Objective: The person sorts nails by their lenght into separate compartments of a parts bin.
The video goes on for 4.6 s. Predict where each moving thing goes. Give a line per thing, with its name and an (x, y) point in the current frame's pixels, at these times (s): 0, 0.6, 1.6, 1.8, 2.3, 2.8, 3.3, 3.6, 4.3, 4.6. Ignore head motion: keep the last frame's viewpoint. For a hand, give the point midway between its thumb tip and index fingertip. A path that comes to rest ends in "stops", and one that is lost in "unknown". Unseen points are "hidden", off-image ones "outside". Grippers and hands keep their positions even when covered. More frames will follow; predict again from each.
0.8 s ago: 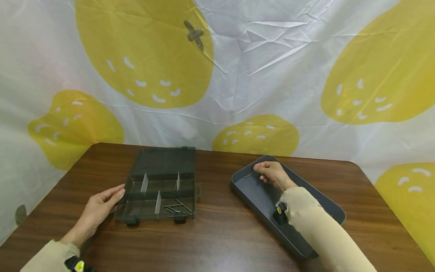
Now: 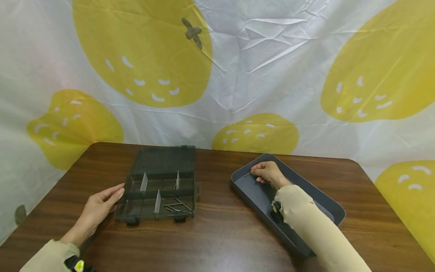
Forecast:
small metal nail: (247, 175) (247, 175) (246, 176) (246, 176) (246, 177) (248, 174) (249, 172) (251, 168) (256, 154) (239, 149)
right hand: (252, 170) (251, 172) (251, 173) (251, 174) (251, 175) (252, 172) (253, 170) (256, 168) (259, 155) (243, 150)

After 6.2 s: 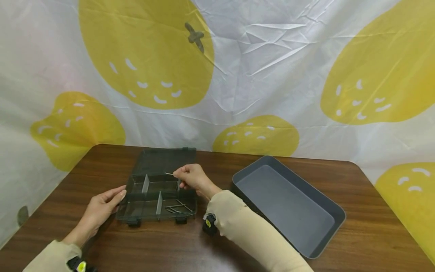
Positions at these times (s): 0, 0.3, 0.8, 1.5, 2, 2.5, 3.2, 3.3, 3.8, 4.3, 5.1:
small metal nail: (169, 174) (166, 177) (165, 181) (173, 188) stops
dark translucent parts bin with hinged lid: (162, 186) (162, 186) (162, 186) (162, 186) (162, 186) (162, 186) (164, 185) (164, 185) (163, 179) (164, 177) (159, 182)
right hand: (179, 173) (176, 175) (175, 179) (180, 171) (204, 153) (203, 158) (203, 161) (203, 159) (202, 150) (204, 147) (204, 152)

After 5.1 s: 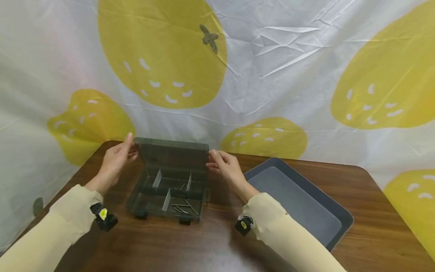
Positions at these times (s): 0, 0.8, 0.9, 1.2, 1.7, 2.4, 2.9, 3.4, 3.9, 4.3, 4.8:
dark translucent parts bin with hinged lid: (171, 180) (167, 191) stops
left hand: (141, 141) (136, 177) (137, 181) (138, 188) (138, 190) (139, 191) (140, 191) (141, 195) stops
right hand: (213, 151) (206, 183) (205, 186) (204, 193) (203, 196) (202, 198) (201, 198) (199, 200) (199, 204) stops

